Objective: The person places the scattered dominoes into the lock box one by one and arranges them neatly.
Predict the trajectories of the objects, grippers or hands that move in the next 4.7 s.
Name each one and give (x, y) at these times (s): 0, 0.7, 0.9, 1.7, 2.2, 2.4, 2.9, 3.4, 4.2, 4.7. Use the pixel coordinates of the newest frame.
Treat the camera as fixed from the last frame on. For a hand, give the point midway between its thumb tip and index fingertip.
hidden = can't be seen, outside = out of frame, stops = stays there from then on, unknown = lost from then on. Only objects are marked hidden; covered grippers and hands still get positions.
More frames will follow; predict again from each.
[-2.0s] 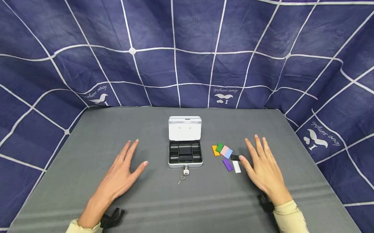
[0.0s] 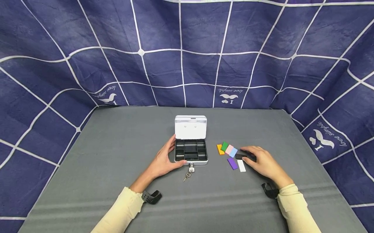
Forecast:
black domino: (240, 156) (241, 157) (240, 157) (240, 155) (231, 147) (226, 146) (213, 140) (201, 140) (190, 143) (190, 144)
right hand: (241, 155) (243, 160) (243, 160) (243, 157) (232, 151) (228, 148) (214, 144) (201, 142) (190, 145) (190, 146)

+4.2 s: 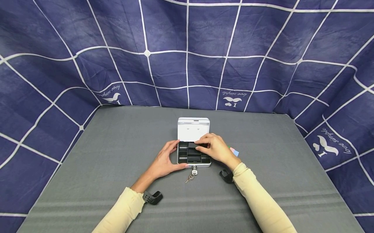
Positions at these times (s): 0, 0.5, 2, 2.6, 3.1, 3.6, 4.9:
black domino: (193, 145) (193, 146) (194, 155) stops
right hand: (194, 147) (193, 148) (215, 146) (229, 152) (230, 146) (226, 148) (224, 150)

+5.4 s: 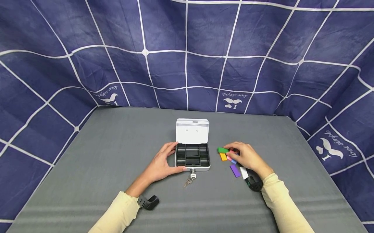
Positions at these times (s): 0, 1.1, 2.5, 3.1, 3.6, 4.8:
green domino: (223, 150) (223, 148) (213, 141) (201, 138) (196, 144) (192, 149)
right hand: (225, 152) (224, 150) (213, 143) (201, 141) (196, 145) (192, 150)

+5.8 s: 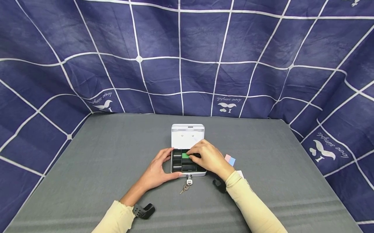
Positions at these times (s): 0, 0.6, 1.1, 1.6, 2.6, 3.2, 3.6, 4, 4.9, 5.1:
right hand: (186, 157) (194, 151) (200, 148) (207, 149) (215, 155) (219, 158) (222, 161) (223, 160) (226, 160) (226, 159)

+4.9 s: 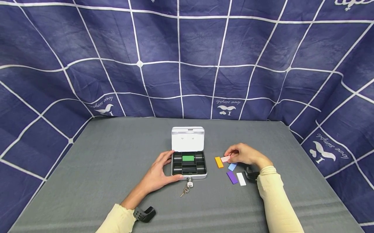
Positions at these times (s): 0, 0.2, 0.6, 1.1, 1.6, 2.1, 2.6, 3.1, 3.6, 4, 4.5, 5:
pink domino: (226, 159) (226, 158) (225, 157) (224, 152) (220, 149) (211, 149) (205, 150) (197, 151) (191, 156) (189, 159) (187, 162) (186, 162)
right hand: (226, 162) (226, 161) (226, 160) (226, 155) (221, 152) (211, 152) (204, 152) (197, 153) (190, 159) (188, 162) (187, 165) (186, 166)

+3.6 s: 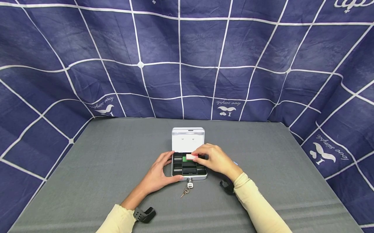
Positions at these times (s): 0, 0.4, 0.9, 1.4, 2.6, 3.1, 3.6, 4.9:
pink domino: (192, 157) (189, 160) stops
right hand: (190, 159) (188, 163) (187, 166) (187, 166) (187, 165) (186, 164) (186, 164) (219, 163)

